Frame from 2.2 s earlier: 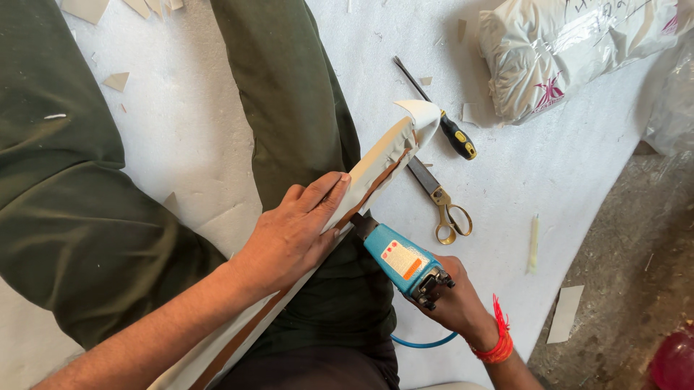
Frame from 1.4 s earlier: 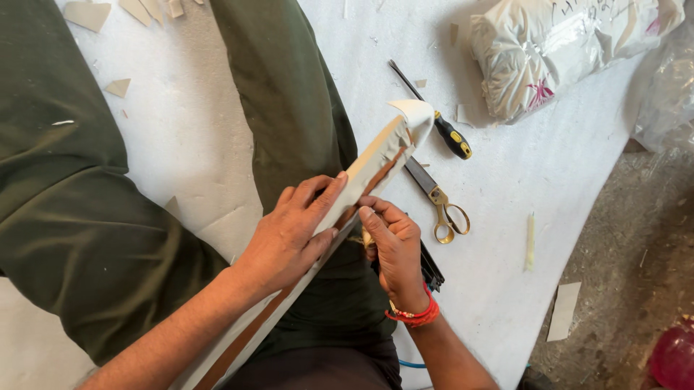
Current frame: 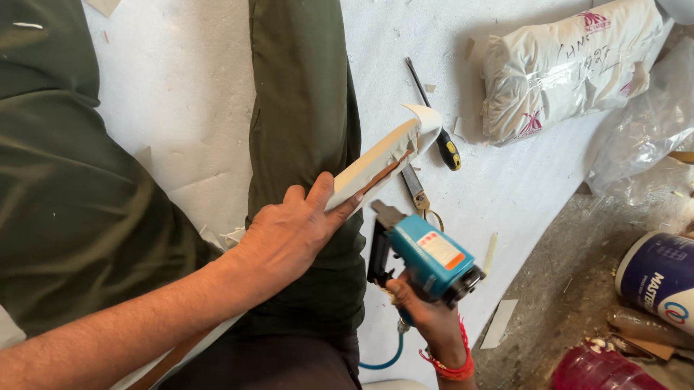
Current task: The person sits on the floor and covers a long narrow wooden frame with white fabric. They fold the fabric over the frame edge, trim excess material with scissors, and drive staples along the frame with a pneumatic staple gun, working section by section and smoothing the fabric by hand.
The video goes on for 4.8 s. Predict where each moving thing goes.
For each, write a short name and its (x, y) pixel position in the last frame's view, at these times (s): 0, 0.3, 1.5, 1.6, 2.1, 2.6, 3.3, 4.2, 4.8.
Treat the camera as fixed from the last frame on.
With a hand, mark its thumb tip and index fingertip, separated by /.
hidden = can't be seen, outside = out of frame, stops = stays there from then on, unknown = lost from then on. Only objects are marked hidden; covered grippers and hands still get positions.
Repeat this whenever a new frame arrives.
long wooden frame covered in white fabric: (287, 255) (291, 251) (182, 136) (180, 139) (187, 140) (222, 144) (189, 135) (189, 148) (194, 148)
blue pneumatic staple gun: (425, 258) (403, 257) (386, 239) stops
small brass-coloured snips: hidden hidden (279, 194) (227, 159) (208, 121) (213, 122) (219, 123) (226, 133) (270, 140)
left hand: (312, 224)/(355, 191) (313, 227)/(354, 197) (193, 173)/(128, 89) (201, 201)/(130, 111) (191, 221)/(135, 137) (245, 218)/(215, 159) (194, 227)/(150, 153) (203, 220)/(154, 144) (203, 135)/(156, 54)
right hand: (393, 282)/(398, 285) (379, 282)/(384, 266) (302, 190)/(291, 184) (244, 149)/(231, 143) (200, 90)/(200, 101) (253, 100)/(241, 102) (206, 77)/(204, 85) (199, 84)/(211, 108) (199, 87)/(214, 109)

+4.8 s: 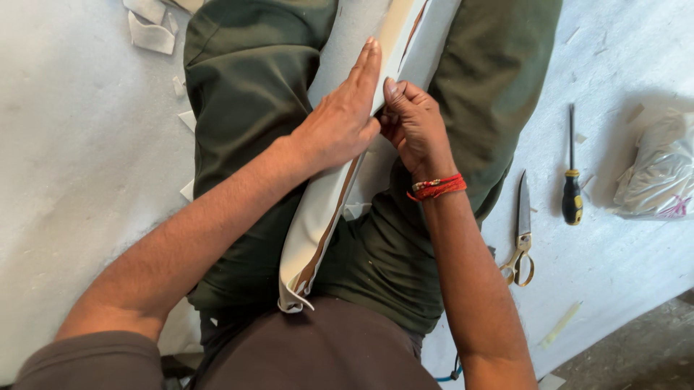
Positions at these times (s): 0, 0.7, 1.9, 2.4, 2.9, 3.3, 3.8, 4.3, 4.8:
long wooden frame covered in white fabric: (360, 125) (360, 117) (373, 123) (376, 124) (374, 115) (354, 126) (346, 149) (353, 139) (355, 138)
blue pneumatic staple gun: (486, 266) (486, 266) (456, 108) (431, 73) (534, 248) (443, 299) stops
screwdriver with black and yellow handle: (571, 175) (571, 175) (571, 175) (571, 175) (571, 175) (571, 175) (588, 190) (411, 202) (415, 191)
small brass-coloured snips: (428, 140) (472, 162) hidden hidden hidden hidden (549, 209) (406, 221) (413, 223)
left hand: (371, 116)/(374, 38) (379, 70)/(373, 3) (397, 112)/(382, 18) (403, 110)/(388, 23) (382, 117)/(366, 49) (344, 167)/(355, 86) (339, 179)/(336, 101) (342, 170)/(341, 98) (346, 179)/(337, 93)
right hand: (390, 75)/(391, 97) (468, 174)/(470, 162) (459, 163)/(463, 155) (439, 124)/(448, 129) (499, 273)/(521, 259) (493, 272)/(512, 264) (550, 219)/(554, 207) (414, 230)/(422, 195) (426, 224)/(429, 185)

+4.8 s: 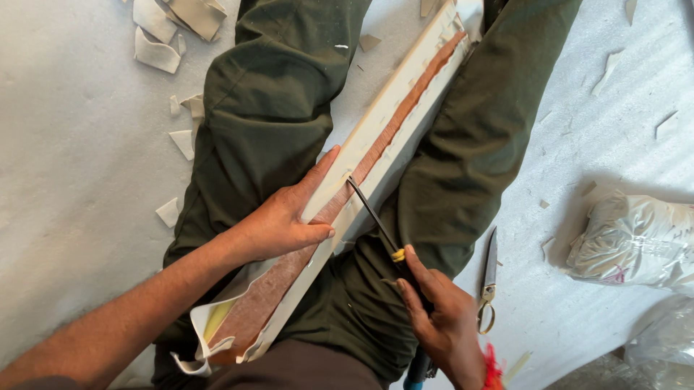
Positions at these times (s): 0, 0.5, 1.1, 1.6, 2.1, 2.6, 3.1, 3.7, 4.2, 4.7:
screwdriver with black and yellow handle: (398, 255) (392, 260) (387, 264) (386, 267) (393, 264) (399, 262) (392, 272) (382, 272) (387, 275) (386, 267)
small brass-coloured snips: (390, 283) (382, 282) (380, 276) (379, 277) (381, 279) (383, 281) (385, 284) (372, 291) (381, 276) (377, 284)
left hand: (330, 232)/(332, 146) (332, 232)/(334, 146) (330, 233)/(333, 148) (333, 232)/(338, 145) (333, 238)/(343, 153) (335, 238)/(345, 151) (332, 237)/(343, 151) (337, 231)/(342, 145) (336, 237)/(350, 158) (336, 237)/(351, 156)
right hand: (403, 285)/(410, 247) (394, 285)/(403, 248) (388, 283)/(400, 248) (390, 285)/(404, 254) (402, 293)/(411, 258) (406, 297)/(414, 261) (394, 289)/(407, 257) (383, 290)/(397, 257) (388, 276)/(399, 247) (393, 274)/(396, 247)

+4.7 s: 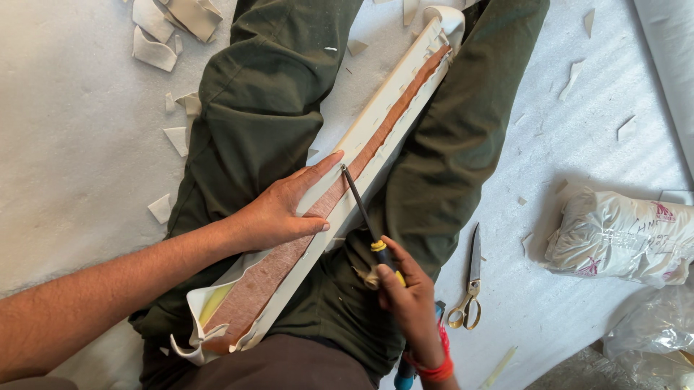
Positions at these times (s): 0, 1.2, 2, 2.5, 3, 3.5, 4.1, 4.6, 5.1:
long wooden frame covered in white fabric: (336, 193) (337, 202) (347, 208) (345, 206) (346, 211) (365, 198) (353, 184) (359, 184) (358, 188)
screwdriver with black and yellow handle: (377, 245) (457, 276) stops
small brass-coloured snips: (367, 277) hidden (353, 221) hidden hidden hidden hidden hidden hidden
left hand: (328, 229)/(341, 151) (326, 231)/(343, 157) (315, 269)/(333, 216) (319, 275)/(333, 215) (320, 287)/(339, 222) (338, 267)/(367, 210) (402, 104)/(397, 95) (382, 191)/(358, 122) (354, 215)/(360, 156)
right hand: (382, 266)/(384, 242) (461, 237)/(472, 227) (365, 201)/(354, 209) (364, 211)/(356, 215) (370, 206)/(355, 208) (402, 192)/(363, 190) (382, 183)/(350, 186) (379, 192)/(352, 182) (378, 190)/(348, 184)

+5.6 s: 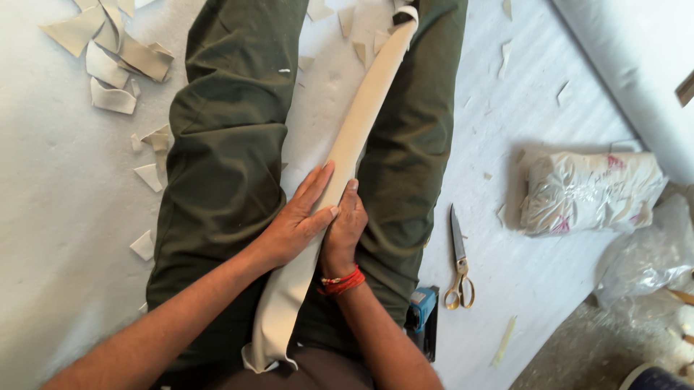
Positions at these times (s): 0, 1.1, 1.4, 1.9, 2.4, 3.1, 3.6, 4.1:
long wooden frame covered in white fabric: (336, 184) (324, 186) (317, 193) (389, 254) (392, 253) (393, 253) (394, 251) (320, 156)
blue pneumatic staple gun: (422, 319) (422, 319) (422, 319) (422, 319) (434, 308) (452, 310) (476, 333) (424, 311)
left hand: (334, 212)/(329, 164) (325, 200)/(316, 148) (319, 188)/(317, 139) (392, 258)/(412, 206) (387, 263)/(412, 207) (383, 266)/(414, 207) (380, 264)/(411, 203) (323, 174)/(299, 120)
right hand: (358, 183)/(328, 187) (338, 180)/(320, 201) (392, 250)/(390, 241) (409, 340)/(436, 320) (411, 336)/(416, 325) (428, 332)/(429, 314) (444, 340)/(449, 330) (412, 330)/(442, 299)

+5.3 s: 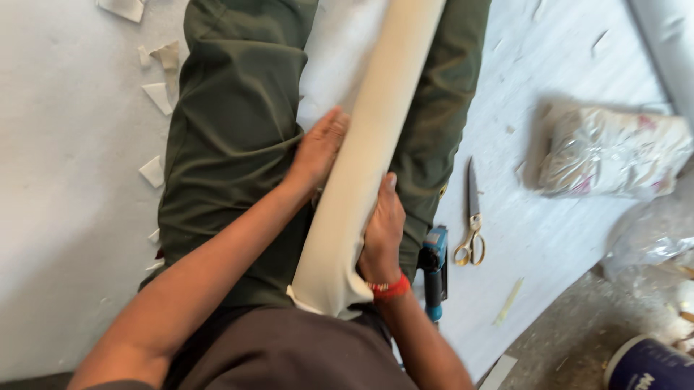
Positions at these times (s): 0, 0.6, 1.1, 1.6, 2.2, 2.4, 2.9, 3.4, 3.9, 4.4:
long wooden frame covered in white fabric: (374, 125) (369, 131) (353, 130) (352, 120) (348, 115) (347, 108) (348, 106) (347, 115) (351, 114) (340, 117)
left hand: (347, 114)/(346, 102) (351, 165)/(356, 130) (348, 184)/(355, 147) (344, 208)/(341, 143) (334, 168)/(319, 120) (347, 91)/(319, 65) (357, 162)/(329, 101) (351, 171)/(324, 116) (363, 79)/(335, 50) (336, 199)/(317, 134)
right hand: (393, 177)/(356, 174) (377, 181)/(348, 174) (366, 171)/(333, 176) (364, 168)/(329, 157) (359, 166)/(327, 163) (356, 159)/(326, 164) (354, 161)/(328, 149) (358, 160)/(330, 163) (359, 158)/(330, 167) (353, 157)/(325, 165)

